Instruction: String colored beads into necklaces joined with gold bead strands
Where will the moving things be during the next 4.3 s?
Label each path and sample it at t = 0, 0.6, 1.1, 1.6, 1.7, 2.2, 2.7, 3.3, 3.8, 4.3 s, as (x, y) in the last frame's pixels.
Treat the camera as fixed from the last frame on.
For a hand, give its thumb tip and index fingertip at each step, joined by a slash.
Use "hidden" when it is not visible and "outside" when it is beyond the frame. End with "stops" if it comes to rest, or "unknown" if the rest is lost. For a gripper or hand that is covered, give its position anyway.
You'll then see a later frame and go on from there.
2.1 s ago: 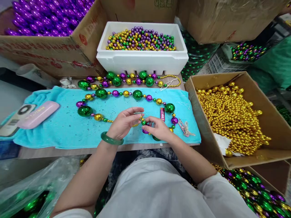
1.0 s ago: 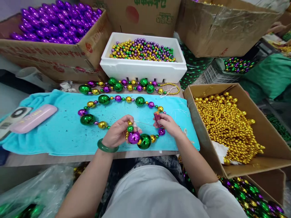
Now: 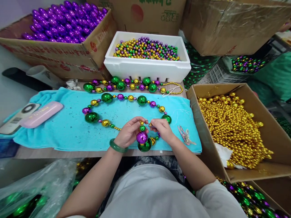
pink lighter: (152, 126) (149, 124) (158, 124) (159, 124) (157, 125) (162, 126) hidden hidden hidden hidden
left hand: (141, 122)/(143, 122) (142, 123)/(144, 122) (144, 120)/(142, 120) (149, 123)/(146, 120) (149, 122)/(146, 121) (149, 122)/(144, 119) (150, 124)/(147, 121) (150, 124)/(147, 121) (151, 125)/(147, 122) (145, 128)/(142, 124)
right hand: (151, 120)/(151, 130) (148, 122)/(150, 131) (149, 128)/(153, 126) (152, 127)/(154, 126) (151, 127)/(152, 127) (161, 117)/(158, 128) (157, 120)/(157, 127) (155, 120)/(156, 127) (155, 120)/(155, 125) (173, 105)/(176, 111)

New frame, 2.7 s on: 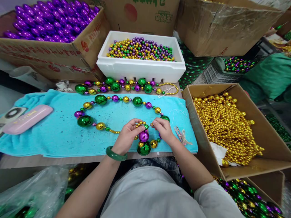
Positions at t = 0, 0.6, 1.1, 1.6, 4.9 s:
left hand: (146, 126)/(143, 123) (146, 126)/(143, 123) (146, 128)/(143, 124) (140, 131)/(138, 126) (188, 164)/(194, 149)
right hand: (153, 121)/(153, 129) (151, 121)/(152, 128) (150, 122)/(151, 127) (169, 106)/(172, 112) unknown

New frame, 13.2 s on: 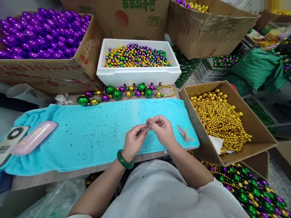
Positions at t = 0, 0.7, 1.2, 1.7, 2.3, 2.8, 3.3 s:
long needle with white thread: (148, 127) (146, 126) (140, 117) (148, 107) hidden hidden hidden
left hand: (148, 130)/(149, 127) (145, 130)/(149, 127) (135, 120)/(139, 118) (137, 113)/(140, 108) (141, 116)/(146, 111) (169, 104)/(171, 101) (200, 96)/(200, 95)
right hand: (150, 123)/(151, 124) (148, 121)/(149, 122) (204, 95)/(206, 97) outside (184, 111)/(181, 111) (243, 105)/(239, 106) (209, 97)/(213, 92)

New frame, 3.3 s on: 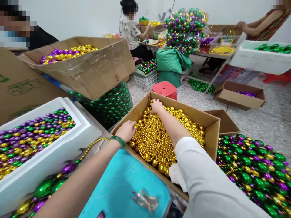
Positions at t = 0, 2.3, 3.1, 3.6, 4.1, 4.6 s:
handful of large gold beads: hidden (151, 109) outside outside outside outside
left hand: (135, 128)/(137, 124) (155, 116)/(148, 107) outside outside unknown
right hand: (150, 113)/(150, 105) (141, 104)/(138, 108) outside outside outside unknown

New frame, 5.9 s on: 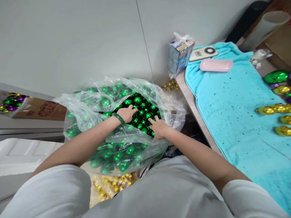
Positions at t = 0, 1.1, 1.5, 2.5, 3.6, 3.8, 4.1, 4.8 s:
handful of large green beads: (142, 118) (251, 92) (258, 93) (254, 94) stops
single large green bead: hidden hidden hidden (154, 114) (273, 122) stops
left hand: (133, 117)/(138, 110) (253, 88)/(256, 78) (264, 78)/(256, 67) (158, 121)/(159, 112) outside outside outside outside
right hand: (154, 138)/(150, 130) (238, 109)/(247, 94) (256, 108)/(274, 93) (241, 125)/(239, 120) outside outside outside outside

